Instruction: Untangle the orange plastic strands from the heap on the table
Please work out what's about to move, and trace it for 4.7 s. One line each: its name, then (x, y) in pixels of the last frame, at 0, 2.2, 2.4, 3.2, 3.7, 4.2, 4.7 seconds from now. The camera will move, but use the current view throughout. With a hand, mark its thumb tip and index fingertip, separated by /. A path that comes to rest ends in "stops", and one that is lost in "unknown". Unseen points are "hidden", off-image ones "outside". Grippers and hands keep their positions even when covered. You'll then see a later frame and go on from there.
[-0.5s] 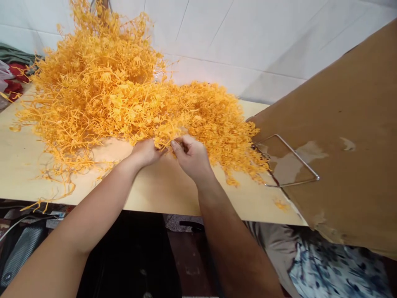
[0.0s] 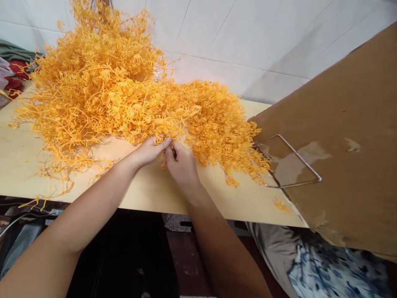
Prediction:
orange plastic sprig: hidden (172, 140) (223, 133) (241, 128) hidden hidden hidden
small bunch of orange plastic sprigs: hidden hidden hidden hidden hidden (167, 163) (163, 174)
left hand: (173, 140)/(175, 140) (161, 131)/(163, 132) (170, 144)/(167, 142) (169, 146)/(163, 148) (162, 149)/(161, 149) (155, 141)/(157, 138) unknown
right hand: (167, 147)/(170, 157) (179, 153)/(171, 149) (220, 137)/(221, 126) (233, 132)/(240, 122) (160, 147)/(167, 145) (161, 165)/(165, 168) (163, 178)/(163, 188)

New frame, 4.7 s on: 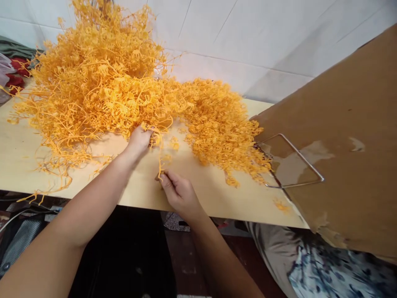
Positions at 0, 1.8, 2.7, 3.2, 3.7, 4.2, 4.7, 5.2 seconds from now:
small bunch of orange plastic sprigs: (161, 171) (175, 161) (169, 164) (164, 152) (127, 227) (166, 163) (169, 156) (176, 152)
right hand: (160, 175)/(160, 185) (176, 159)/(178, 157) (170, 162)/(175, 174) (159, 156)/(161, 169) (135, 219)/(146, 233) (164, 164)/(161, 161) (167, 143)/(168, 155) (162, 174)/(167, 191)

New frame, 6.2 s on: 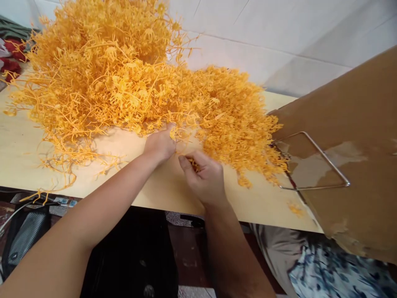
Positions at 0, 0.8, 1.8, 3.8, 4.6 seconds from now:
large tangle of orange plastic strands: (100, 73) (100, 73) (96, 73) (88, 62) (93, 51)
small bunch of orange plastic sprigs: (193, 164) (183, 145) (220, 155) hidden hidden
left hand: (174, 140)/(174, 130) (173, 147)/(173, 133) (168, 142)/(169, 138) (130, 117)/(132, 108) (170, 123)/(170, 123)
right hand: (181, 158)/(183, 166) (174, 143)/(179, 142) (224, 156)/(221, 155) (189, 105)/(190, 107) (174, 103)/(174, 110)

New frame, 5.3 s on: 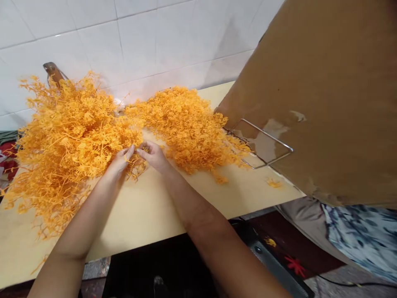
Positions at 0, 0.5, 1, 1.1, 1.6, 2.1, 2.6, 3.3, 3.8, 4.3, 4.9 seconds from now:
large tangle of orange plastic strands: (74, 142) (81, 129) (76, 136) (76, 137) (78, 137) (78, 137) (78, 135) (78, 136) (78, 135) (80, 135) (78, 137)
left hand: (137, 145)/(139, 152) (135, 145)/(135, 146) (130, 149)/(130, 151) (129, 149)/(130, 153) (133, 147)/(132, 151) (139, 156)/(138, 153) (138, 159)/(143, 153) (143, 156)/(143, 158) (146, 158)/(146, 164) (149, 167)/(145, 173) (147, 162)/(142, 167)
right hand: (135, 151)/(139, 151) (135, 150)/(138, 150) (134, 157)/(136, 163) (133, 159)/(135, 165) (134, 162)/(137, 169) (139, 167)/(143, 172) (140, 151)/(146, 160) (140, 152)/(148, 163) (142, 152)/(145, 161) (152, 148)/(153, 150) (145, 152)/(151, 158)

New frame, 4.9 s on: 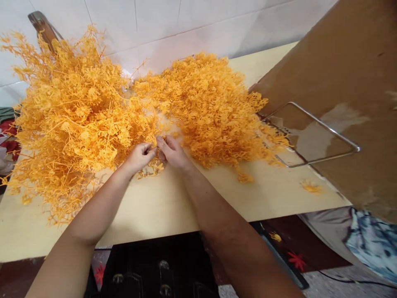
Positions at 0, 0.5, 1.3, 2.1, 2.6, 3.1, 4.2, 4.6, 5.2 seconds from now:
small bunch of orange plastic sprigs: (168, 138) (169, 138) (175, 139) (172, 133) (259, 72) hidden hidden hidden hidden
left hand: (156, 150)/(150, 155) (157, 153)/(150, 158) (157, 155)/(149, 159) (157, 156)/(156, 161) (157, 158)/(155, 163) (158, 157)/(154, 162) (154, 154)/(162, 149) (151, 158)/(158, 157) (152, 156)/(156, 159)
right hand: (155, 139)/(161, 146) (163, 136)/(168, 145) (174, 135)/(178, 137) (168, 134)/(172, 142) (240, 79)/(251, 75) (218, 108)/(229, 99) (175, 137)/(173, 143) (172, 136)/(170, 142) (166, 140)/(171, 144)

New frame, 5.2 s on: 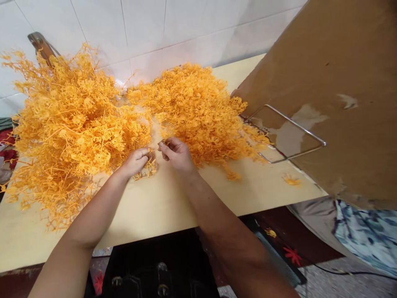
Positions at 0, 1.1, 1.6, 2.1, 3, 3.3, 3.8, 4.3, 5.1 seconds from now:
small bunch of orange plastic sprigs: (163, 143) hidden (154, 152) hidden hidden hidden hidden (159, 153) (161, 147)
left hand: (146, 159)/(150, 162) (144, 156)/(145, 161) (146, 154)/(151, 153) (155, 146)/(155, 149) (145, 148)/(143, 150) (143, 144)/(143, 146) (149, 154)/(144, 154) (149, 146)/(147, 150) (153, 150)/(153, 155)
right hand: (158, 143)/(163, 147) (147, 130)/(157, 141) (155, 152)/(156, 155) (147, 158)/(142, 155) (144, 163)/(153, 166) (146, 154)/(147, 159) (146, 171)/(156, 173) (160, 154)/(160, 156) (157, 147)/(162, 154)

